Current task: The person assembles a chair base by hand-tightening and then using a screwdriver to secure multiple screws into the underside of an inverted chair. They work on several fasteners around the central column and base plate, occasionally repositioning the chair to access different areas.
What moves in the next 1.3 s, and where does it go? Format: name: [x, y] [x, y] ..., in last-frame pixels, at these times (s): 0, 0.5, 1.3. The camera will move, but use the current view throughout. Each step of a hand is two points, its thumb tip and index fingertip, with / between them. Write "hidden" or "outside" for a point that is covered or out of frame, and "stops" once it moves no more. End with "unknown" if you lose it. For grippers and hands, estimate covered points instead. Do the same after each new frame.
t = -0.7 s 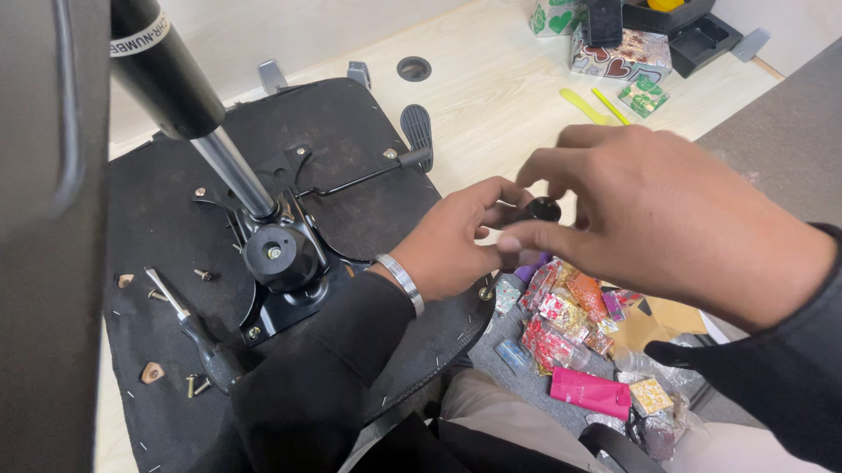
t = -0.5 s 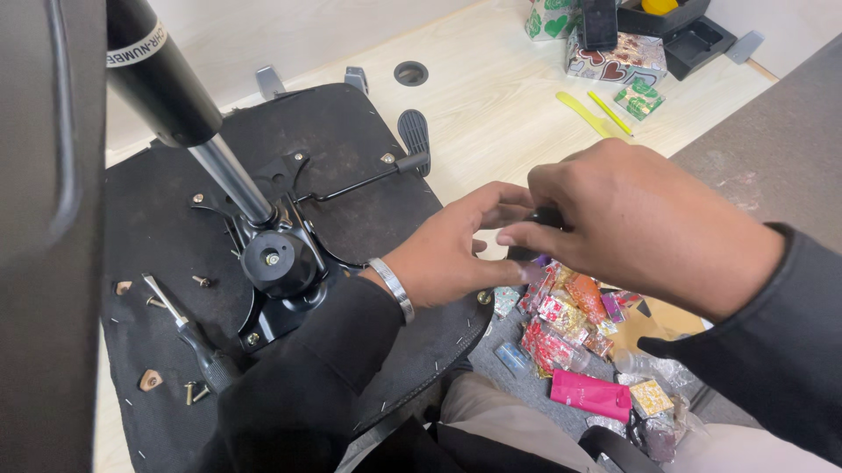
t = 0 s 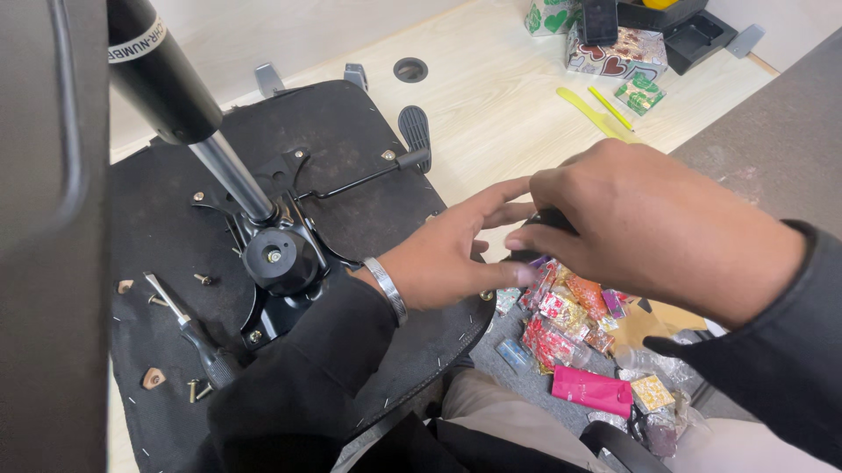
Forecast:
black-handled screwdriver: [539, 230] [531, 227] [523, 240]
left hand: [528, 276]/[540, 190] [524, 271]/[534, 204] [534, 277]/[531, 228]
right hand: [510, 244]/[526, 215] [521, 243]/[514, 205] [502, 222]/[563, 226]

